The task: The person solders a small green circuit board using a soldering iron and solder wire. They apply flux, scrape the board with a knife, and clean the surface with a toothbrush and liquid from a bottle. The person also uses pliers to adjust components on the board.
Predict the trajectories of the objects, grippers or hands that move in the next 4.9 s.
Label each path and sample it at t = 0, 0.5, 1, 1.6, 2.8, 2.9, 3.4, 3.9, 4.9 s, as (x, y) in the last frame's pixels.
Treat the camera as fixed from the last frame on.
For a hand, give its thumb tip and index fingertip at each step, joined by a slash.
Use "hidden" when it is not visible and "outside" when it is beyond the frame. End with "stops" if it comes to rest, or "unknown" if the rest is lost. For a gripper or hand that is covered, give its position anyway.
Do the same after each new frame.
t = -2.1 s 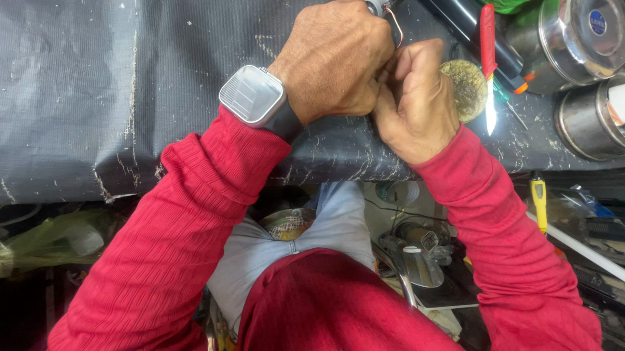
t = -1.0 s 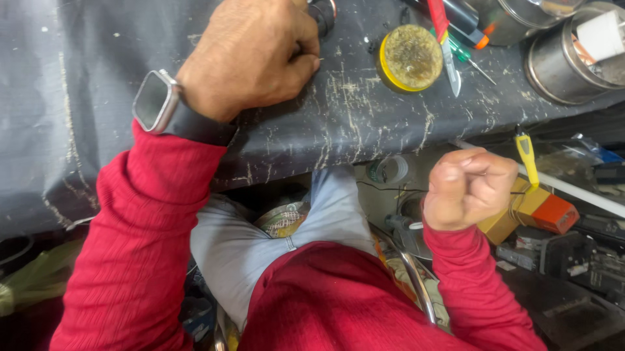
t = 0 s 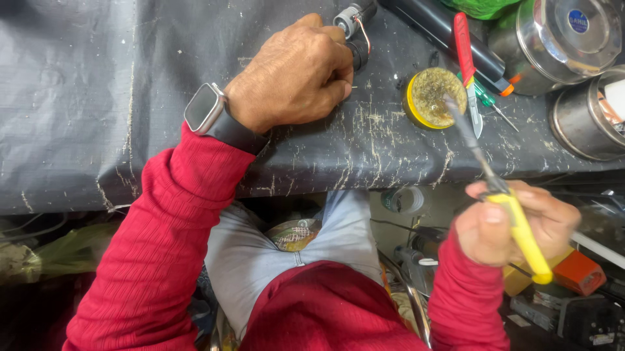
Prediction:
yellow soldering iron: (506, 207) (431, 170) (428, 168) (427, 167) (450, 109) (427, 99) (380, 76) (377, 75) (497, 95)
left hand: (344, 89)/(339, 84) (338, 88)/(333, 84) (339, 88)/(332, 85) (338, 90)/(332, 86) (341, 92)/(338, 84) (340, 90)/(337, 83) (333, 93)/(335, 83) (332, 88)/(334, 81) (347, 90)/(345, 82)
right hand: (507, 199)/(540, 194) (418, 167)/(443, 160) (414, 165)/(440, 159) (415, 164)/(441, 160) (409, 123)/(448, 98) (383, 107)/(411, 87) (353, 89)/(355, 57) (358, 93)/(358, 56) (409, 111)/(512, 80)

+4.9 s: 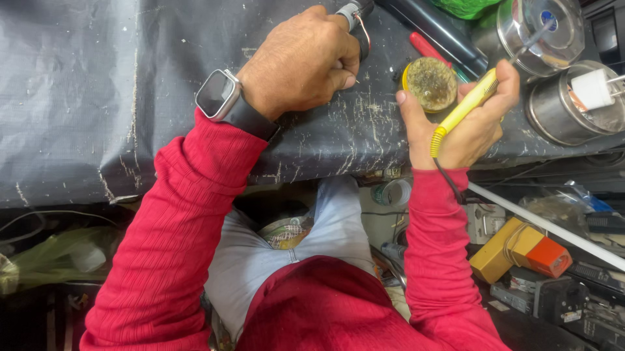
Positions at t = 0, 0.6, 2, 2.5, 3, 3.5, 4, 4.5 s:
yellow soldering iron: (483, 90) (440, 89) (447, 86) (535, 139) (501, 107) (500, 106) (473, 135) (461, 141)
round yellow flux tin: (430, 85) (401, 76) (394, 85) (390, 98) stops
right hand: (404, 104)/(500, 73) (373, 96)/(451, 68) (368, 114)/(459, 75) (567, 143)/(542, 147) (511, 93)/(506, 106) (516, 97)/(515, 105) (474, 129)/(482, 123) (449, 135)/(467, 128)

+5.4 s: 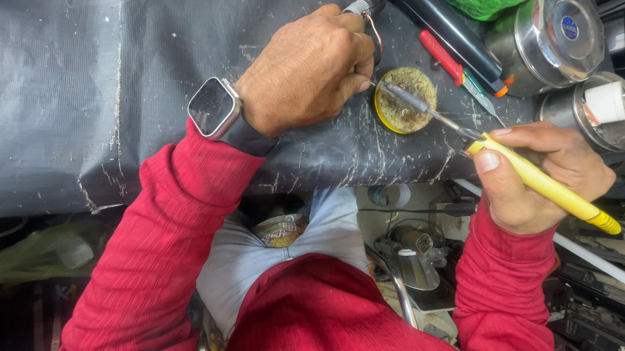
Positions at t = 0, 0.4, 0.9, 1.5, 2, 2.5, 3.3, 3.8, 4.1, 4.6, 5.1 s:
yellow soldering iron: (493, 152) (499, 152) (505, 156) (480, 156) (477, 157) (496, 183) (411, 200) (397, 175) (444, 170) (467, 162) (476, 178)
green circuit board in black holder: hidden hidden hidden hidden hidden hidden (304, 112) (345, 135) (380, 128) (394, 130) (387, 133)
left hand: (365, 87)/(362, 74) (365, 86)/(363, 72) (368, 86)/(364, 71) (367, 77)/(361, 71) (362, 77)/(362, 73) (366, 76)/(361, 66) (336, 64)/(332, 62) (350, 66)/(347, 60) (367, 85)/(368, 77) (358, 95)/(373, 88) (361, 96)/(365, 91)
right hand: (488, 145)/(505, 136) (504, 149)/(517, 135) (505, 152)/(520, 145) (471, 147)/(490, 140) (471, 150)/(490, 143) (514, 192)/(531, 172) (326, 201)/(406, 203) (307, 177)/(390, 178) (385, 169)/(441, 172) (404, 168)/(466, 163) (411, 187)/(482, 179)

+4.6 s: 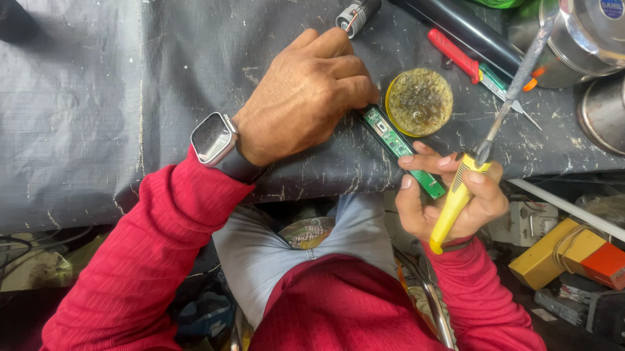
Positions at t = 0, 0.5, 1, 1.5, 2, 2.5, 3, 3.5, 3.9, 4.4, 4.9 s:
yellow soldering iron: (473, 170) (484, 186) (533, 192) (504, 171) (492, 167) (491, 162) (571, 166) (560, 176) (508, 176) (478, 164) (469, 151)
green circuit board in black holder: (393, 139) (383, 142) (383, 145) (380, 148) (377, 148) (378, 149) (378, 148) (380, 148) (382, 147) (380, 138) (387, 127)
left hand: (353, 107)/(368, 99) (357, 107)/(360, 103) (364, 110)/(362, 107) (360, 111)/(357, 113) (360, 110)/(355, 110) (359, 110)/(355, 109) (355, 108)/(355, 111) (357, 115)/(356, 114) (363, 115)/(359, 111) (353, 110)/(349, 106) (344, 108)/(350, 87)
right hand: (410, 176)/(469, 172) (416, 196)/(488, 187) (537, 210)/(562, 184) (514, 174)/(514, 155) (496, 167)/(501, 150) (490, 168)/(490, 147) (600, 195)/(592, 172) (583, 201)/(580, 181) (482, 197)/(522, 171) (411, 180)/(473, 160) (400, 173)/(472, 149)

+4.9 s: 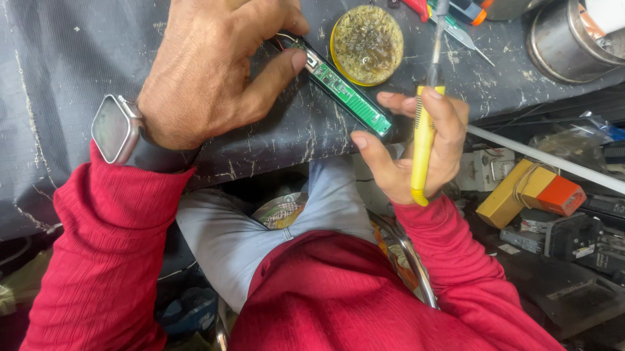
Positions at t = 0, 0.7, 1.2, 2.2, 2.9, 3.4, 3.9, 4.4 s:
yellow soldering iron: (429, 102) (540, 139) (584, 223) (545, 229) (499, 208) (537, 209) (571, 145) (551, 148)
green circuit board in black holder: (334, 82) (322, 84) (385, 106) stops
red solder wire spool: hidden hidden hidden hidden (434, 191) (400, 227) (382, 185) hidden
left hand: (285, 66)/(287, 37) (289, 71)/(294, 38) (294, 141)/(270, 126) (436, 138)/(454, 118) (420, 204)/(438, 194) (429, 222)/(422, 186) (388, 171)/(410, 149) (322, 52)/(325, 34)
right hand: (360, 136)/(432, 100) (541, 179)/(559, 136) (580, 233)/(609, 215) (524, 200)/(564, 205) (440, 204)/(512, 199) (455, 201)/(546, 216) (479, 152)/(597, 142) (473, 153)/(583, 140)

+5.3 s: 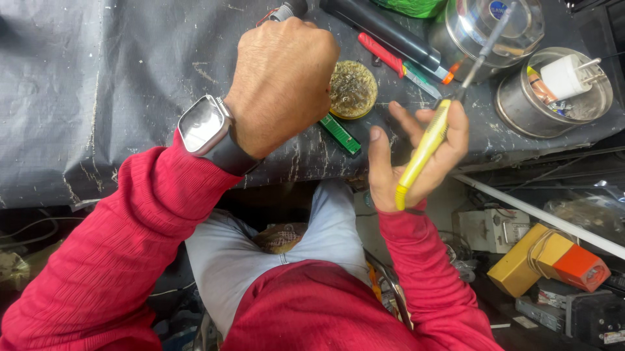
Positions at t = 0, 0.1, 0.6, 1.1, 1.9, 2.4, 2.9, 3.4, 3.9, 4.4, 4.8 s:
yellow soldering iron: (441, 117) (422, 100) (416, 101) (461, 119) (476, 205) (454, 210) (439, 193) (442, 181) (447, 173) stops
green circuit board in black holder: (338, 133) (338, 133) (338, 133) (338, 133) (338, 133) (320, 107) (311, 105) (300, 105) stops
red solder wire spool: hidden hidden hidden (313, 104) (289, 121) (299, 152) (294, 148) (294, 149) (298, 153) (304, 162) (309, 168)
left hand: (312, 76)/(311, 71) (319, 80)/(314, 69) (348, 80)/(342, 64) (323, 101)/(325, 92) (318, 136)/(321, 127) (311, 156)/(323, 151) (306, 154)/(319, 146) (303, 160)/(314, 147) (304, 161)/(318, 148) (304, 161)/(320, 153) (310, 167)/(320, 161)
right hand: (375, 131)/(451, 110) (361, 123)/(432, 88) (359, 118)/(422, 84) (409, 131)/(470, 110) (470, 213)/(488, 202) (462, 223)/(462, 206) (442, 201)/(443, 190) (447, 188)/(445, 179) (456, 180)/(450, 175) (455, 179)/(450, 173) (455, 176)/(447, 170)

